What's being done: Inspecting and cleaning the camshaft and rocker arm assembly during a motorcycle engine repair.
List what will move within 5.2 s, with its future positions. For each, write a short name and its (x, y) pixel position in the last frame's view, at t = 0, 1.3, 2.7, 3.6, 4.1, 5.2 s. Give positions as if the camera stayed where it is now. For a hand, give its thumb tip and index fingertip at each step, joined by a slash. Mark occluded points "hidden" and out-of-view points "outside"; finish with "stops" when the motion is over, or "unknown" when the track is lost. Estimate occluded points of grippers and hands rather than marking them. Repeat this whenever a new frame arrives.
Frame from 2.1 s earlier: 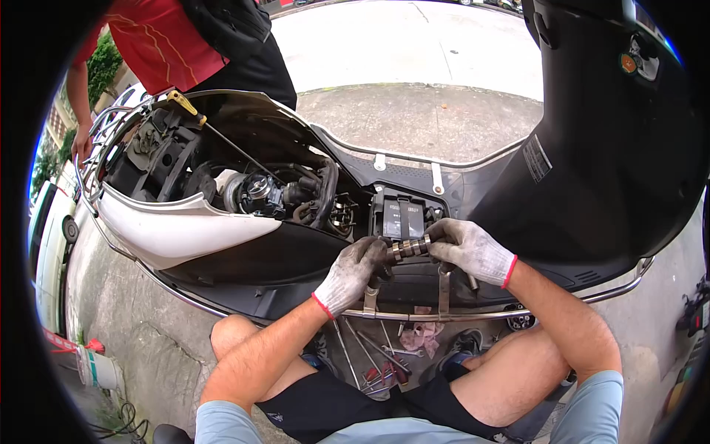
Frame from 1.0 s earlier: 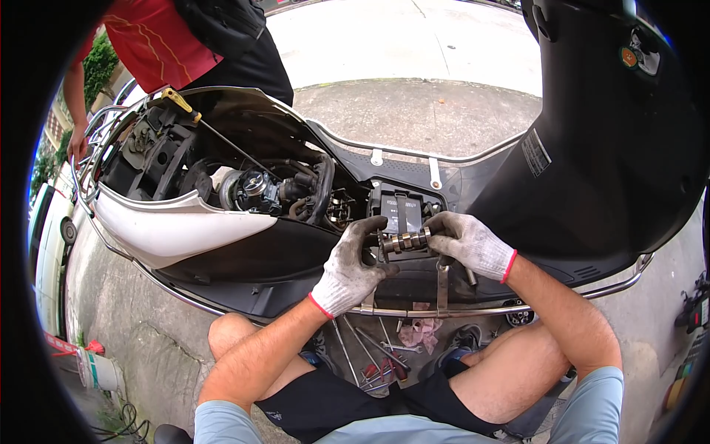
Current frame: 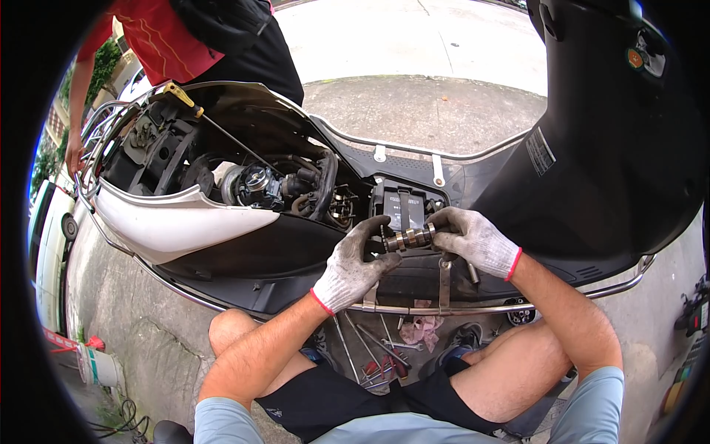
metal camshaft with sprocket: (407, 239) (383, 196) (361, 208) (332, 225) (357, 231) (349, 220)
short red-handled screwdriver: hidden hidden (484, 201) (439, 227) (407, 223) (387, 214)
left hand: (395, 262)/(384, 222) (369, 209)/(374, 212) (333, 194)/(359, 193) (317, 195)/(354, 201) (355, 206)/(379, 227) (347, 200)/(367, 216)
right hand: (437, 240)/(431, 227) (395, 333)/(397, 330) (476, 214)/(467, 202) (438, 241)/(431, 217) (414, 231)/(409, 204) (389, 229)/(390, 199)

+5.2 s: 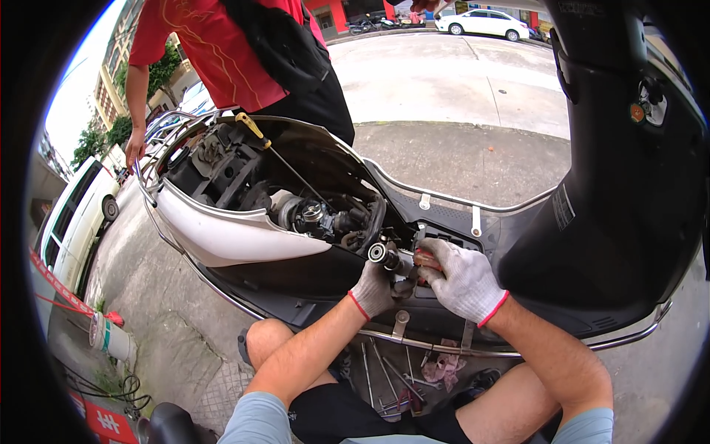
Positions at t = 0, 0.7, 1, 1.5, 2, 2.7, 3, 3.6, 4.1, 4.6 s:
metal camshaft with sprocket: (389, 260) (387, 256) (388, 256) (390, 258) (392, 256) (395, 248) (421, 235) (444, 233) stops
short red-handled screwdriver: (423, 258) (430, 252) (423, 254) (418, 257) (418, 256) (429, 251) (461, 232) (473, 234) stops
left hand: (390, 241)/(406, 258) (386, 240)/(406, 256) (389, 242)/(405, 258) (391, 246)/(401, 260) (390, 242)/(412, 255) (398, 238)/(412, 249) (423, 229)/(436, 240) (449, 230)/(461, 240) (447, 231)/(457, 241) (448, 234)/(455, 242)
right hand: (422, 271)/(426, 245) (436, 266)/(438, 237) (428, 269)/(429, 241) (421, 273)/(423, 243) (421, 271)/(423, 243) (430, 261)/(435, 238) (463, 237)/(467, 223) (476, 239)/(478, 229) (473, 232)/(476, 223) (471, 235)/(473, 225)

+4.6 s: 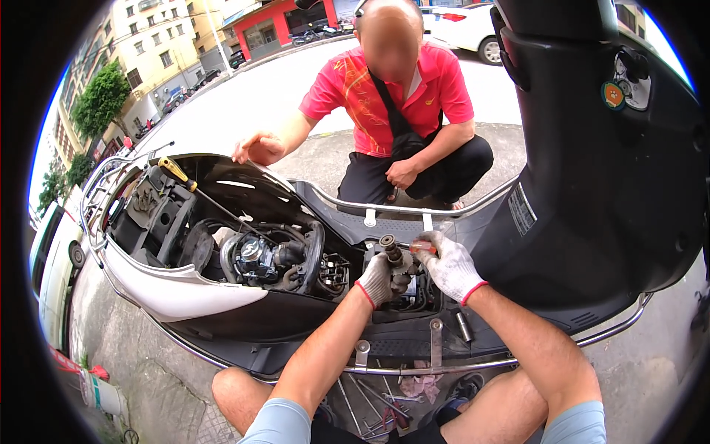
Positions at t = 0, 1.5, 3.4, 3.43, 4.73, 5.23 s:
metal camshaft with sprocket: (394, 254) (393, 247) (395, 243) (395, 243) (397, 237) (390, 238)
short red-handled screwdriver: (419, 248) (428, 244) (424, 237) stops
left hand: (398, 250)/(408, 258) (383, 245)/(401, 247) (386, 248)/(396, 244) (387, 248)/(397, 244) (387, 242)/(403, 240) (381, 244)/(396, 243)
right hand: (421, 251)/(422, 240) (429, 245)/(433, 239) (423, 240)/(428, 232) stops

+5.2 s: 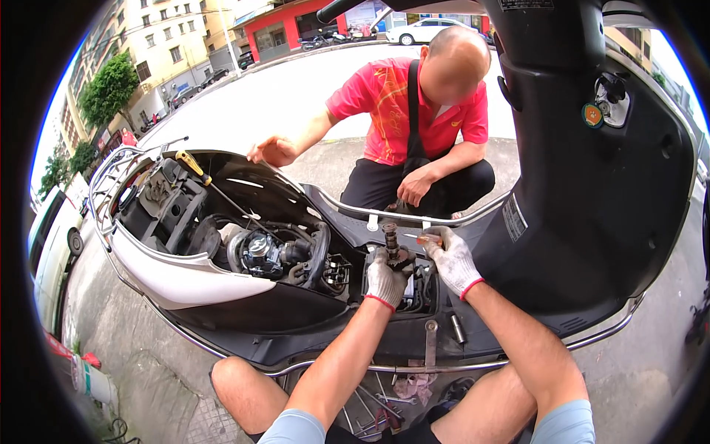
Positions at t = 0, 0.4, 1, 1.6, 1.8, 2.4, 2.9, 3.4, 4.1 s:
metal camshaft with sprocket: (392, 242) (391, 247) (385, 249) (387, 255) (385, 256) (389, 255) (390, 245) stops
left hand: (383, 248)/(397, 247) (381, 251)/(392, 249) (374, 251)/(387, 250) (387, 253)/(403, 256) (392, 255)/(406, 259) (393, 257)/(406, 261) (381, 249)/(393, 249) stops

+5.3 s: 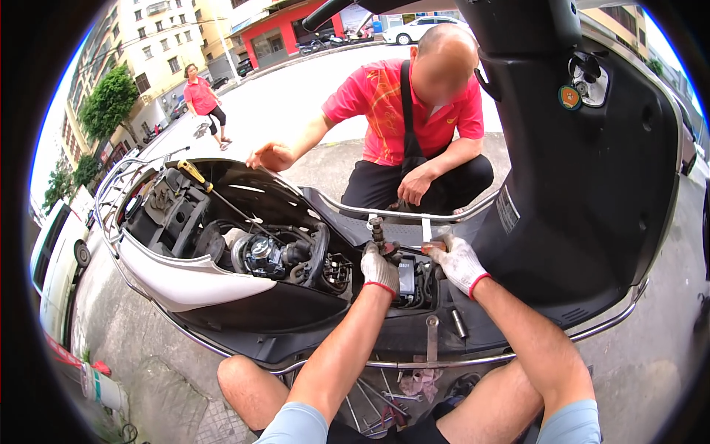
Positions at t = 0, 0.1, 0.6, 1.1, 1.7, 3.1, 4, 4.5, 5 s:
metal camshaft with sprocket: (379, 236) (380, 237) (381, 241) (378, 303) (356, 313) (354, 303) (365, 304) (373, 300) (383, 303)
short red-handled screwdriver: (429, 246) (431, 246) (433, 245) (432, 246) (436, 255) (436, 266) (446, 307) (451, 327) (451, 327)
left hand: (374, 243)/(382, 241) (374, 242)/(382, 240) (376, 246)/(384, 244) (362, 301)/(380, 300) (329, 295)/(358, 303) (339, 292)/(363, 295) (340, 295)/(363, 298) (352, 300)/(362, 294) (373, 311)/(370, 293)
right hand: (426, 250)/(434, 245) (426, 249)/(435, 244) (432, 247)/(438, 241) (432, 247)/(437, 241) (437, 255)/(442, 252) (440, 264)/(446, 260) (453, 327)/(455, 319) (416, 298)/(422, 290) (398, 303)/(398, 289)

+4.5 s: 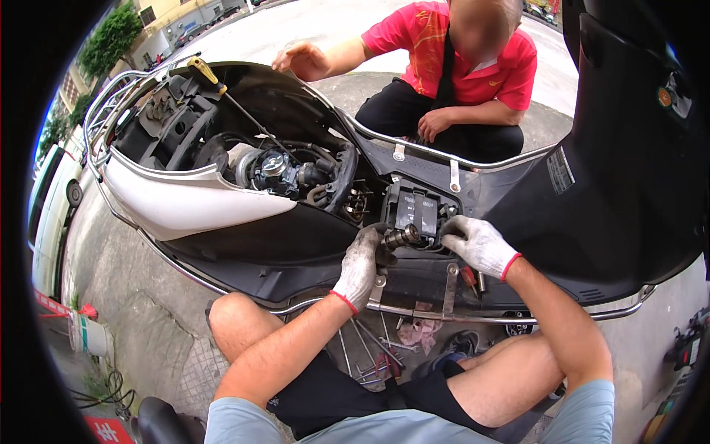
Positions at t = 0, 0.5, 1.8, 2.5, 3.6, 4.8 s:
metal camshaft with sprocket: (397, 238) (411, 242) (402, 215) (402, 221) (423, 240) (421, 249)
pink cloth rag: (419, 333) (419, 333) (419, 333) (409, 346) (442, 248) (437, 261)
left hand: (375, 234)/(384, 229) (400, 250)/(395, 229) (389, 228)/(387, 222) (388, 232)/(396, 225) (410, 260)/(410, 240) (417, 276)/(400, 237)
right hand: (447, 242)/(450, 234) (430, 244)/(429, 229) (423, 313)/(425, 308) (430, 339)/(425, 333) (443, 239)/(437, 236) (441, 251)/(435, 241)

